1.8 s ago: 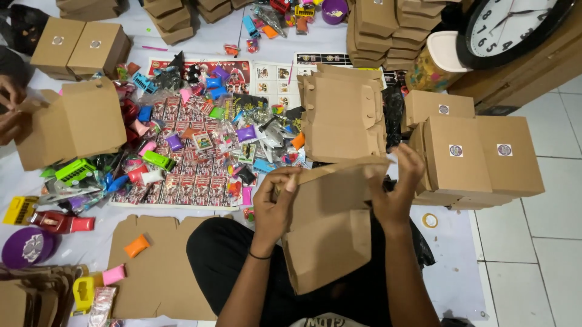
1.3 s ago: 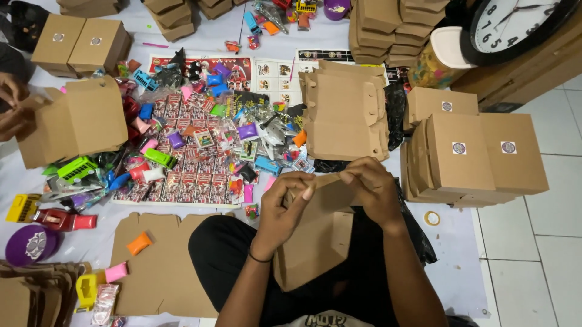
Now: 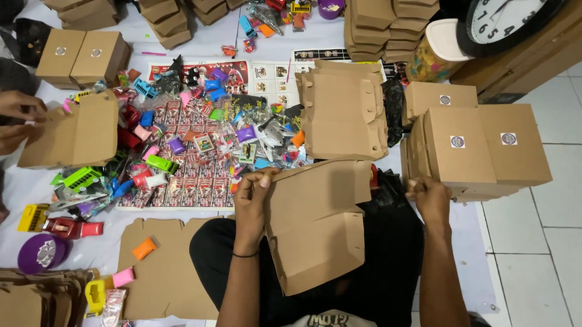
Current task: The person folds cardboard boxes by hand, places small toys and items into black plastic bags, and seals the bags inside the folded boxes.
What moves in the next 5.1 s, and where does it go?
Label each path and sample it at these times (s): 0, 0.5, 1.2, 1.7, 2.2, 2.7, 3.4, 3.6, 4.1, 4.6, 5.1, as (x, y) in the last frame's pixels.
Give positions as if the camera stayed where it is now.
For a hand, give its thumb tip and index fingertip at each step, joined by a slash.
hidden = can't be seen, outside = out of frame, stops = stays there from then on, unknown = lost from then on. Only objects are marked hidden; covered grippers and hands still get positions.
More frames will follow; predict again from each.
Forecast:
brown cardboard box: (318, 224) (317, 225) (326, 228) (340, 182) (333, 210) (329, 204) (299, 188) (294, 191) (304, 191) (293, 190) (297, 193)
left hand: (268, 177)/(269, 180) (265, 177)/(265, 179) (262, 171)/(270, 176) (317, 186)/(314, 165) (336, 184)/(334, 168) (334, 186)/(334, 169) (334, 184)/(334, 170) (335, 185)/(335, 173) (334, 185)/(334, 173) (329, 184)/(329, 174) (329, 187)/(330, 179)
right hand: (411, 186)/(410, 183) (406, 195)/(407, 180) (375, 181)/(375, 157) (358, 179)/(351, 175) (347, 183)/(345, 182) (343, 182)/(338, 182) (342, 184)/(339, 181) (342, 183)/(339, 183) stops

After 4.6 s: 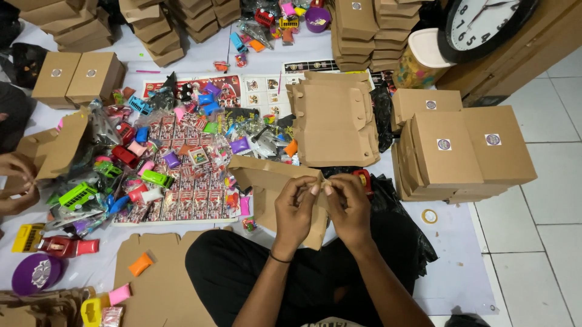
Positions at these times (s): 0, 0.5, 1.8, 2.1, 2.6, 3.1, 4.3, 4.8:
brown cardboard box: (282, 195) (286, 198) (283, 199) (284, 197) (282, 201) (275, 206) (270, 203) (287, 187)
left hand: (317, 188)/(316, 178) (317, 191)/(317, 183) (315, 190)/(322, 188) (314, 193)/(325, 192) (315, 193)/(320, 180) (314, 196)/(320, 182) (314, 194)/(327, 195) (315, 196)/(321, 179)
right hand: (328, 188)/(325, 185) (327, 188)/(322, 186) (325, 192)/(322, 188) (326, 191)/(322, 193) (320, 195)/(319, 188) (329, 195)/(325, 192) (327, 201)/(325, 194) (322, 205)/(323, 188)

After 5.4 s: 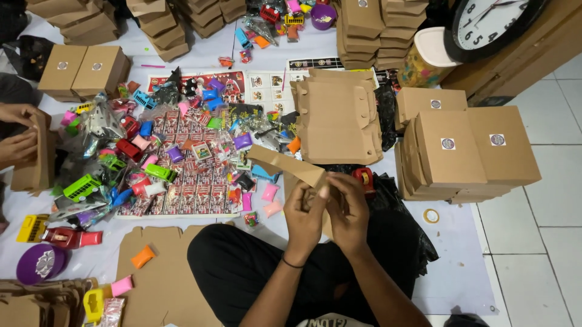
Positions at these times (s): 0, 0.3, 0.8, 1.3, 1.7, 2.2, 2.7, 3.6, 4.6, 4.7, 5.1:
brown cardboard box: (296, 180) (309, 185) (304, 176) (297, 192) (289, 191) (292, 195) (291, 199) (284, 202) (285, 200) (285, 200) (289, 196)
left hand: (323, 190)/(322, 185) (307, 179)/(310, 179) (279, 173)/(286, 175) (313, 189)/(308, 190) (318, 192)/(314, 178) (305, 185)/(309, 191) (320, 188)/(315, 186) (316, 190)/(313, 184) (312, 192)/(313, 184) stops
right hand: (323, 195)/(327, 177) (317, 196)/(325, 171) (313, 210)/(325, 176) (327, 197)/(334, 176) (317, 203)/(321, 175) (328, 205)/(324, 192) (331, 189)/(328, 191) (331, 188)/(330, 191) (330, 189)/(329, 194) stops

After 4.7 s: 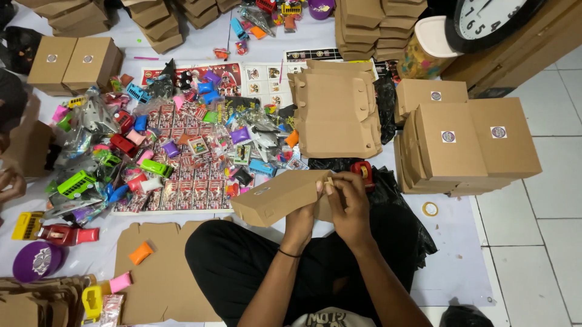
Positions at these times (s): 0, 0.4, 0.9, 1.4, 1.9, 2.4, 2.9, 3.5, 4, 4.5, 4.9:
brown cardboard box: (284, 196) (287, 192) (285, 195) (288, 200) (282, 200) (287, 202) (309, 200) (327, 213) (329, 209) (326, 198) (321, 205)
left hand: (311, 189)/(312, 180) (312, 192)/(314, 182) (310, 194)/(313, 183) (311, 202)/(312, 192) (314, 203)/(319, 194) (305, 208)/(313, 203) (296, 215)/(305, 214) (288, 209)/(290, 178) (288, 191)/(294, 195) (291, 188)/(296, 191) (289, 190)/(270, 168)
right hand: (329, 186)/(327, 190) (325, 188)/(326, 188) (326, 189)/(327, 186) (329, 188)/(326, 184) (326, 194)/(324, 180) (322, 196)/(321, 179) (361, 183)/(362, 162) (378, 193)/(370, 177) (368, 193)/(360, 191) (363, 181)/(360, 190) (356, 189)/(362, 166)

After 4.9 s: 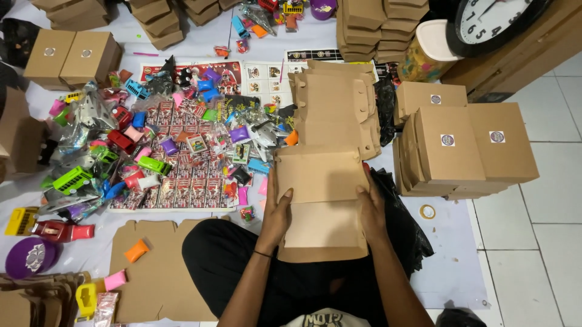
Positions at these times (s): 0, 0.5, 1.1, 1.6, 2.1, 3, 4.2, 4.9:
brown cardboard box: (322, 204) (320, 205) (330, 223) (327, 223) (331, 226) (309, 164) (317, 159) (321, 157)
left hand: (290, 189)/(271, 166) (290, 190)/(274, 166) (304, 202)/(295, 171) (301, 202)/(293, 175) (306, 202)/(296, 176) (282, 168)/(251, 156) (299, 195)/(287, 176) (301, 187)/(284, 174)
right hand: (357, 188)/(363, 166) (354, 186)/(357, 169) (360, 175)/(357, 164) (356, 186)/(354, 177) (329, 182)/(324, 176) (347, 196)/(345, 195) (332, 192)/(338, 186) (344, 187)/(350, 177)

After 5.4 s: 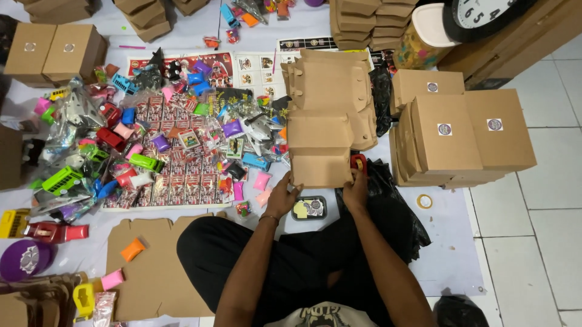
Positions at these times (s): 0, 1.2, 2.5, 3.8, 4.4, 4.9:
red tape dispenser: (358, 164) (367, 160) (383, 149) (365, 174) stops
black plastic bag: hidden (363, 197) (351, 170) (310, 203) stops
left hand: (301, 186)/(290, 172) (338, 204)/(343, 201) (336, 179)/(332, 170) (295, 211)/(279, 189) (300, 213)/(280, 184) (301, 215)/(288, 187)
right hand: (348, 181)/(351, 169) (361, 172)/(371, 164) (373, 160)/(384, 157) (327, 212)/(325, 209) stops

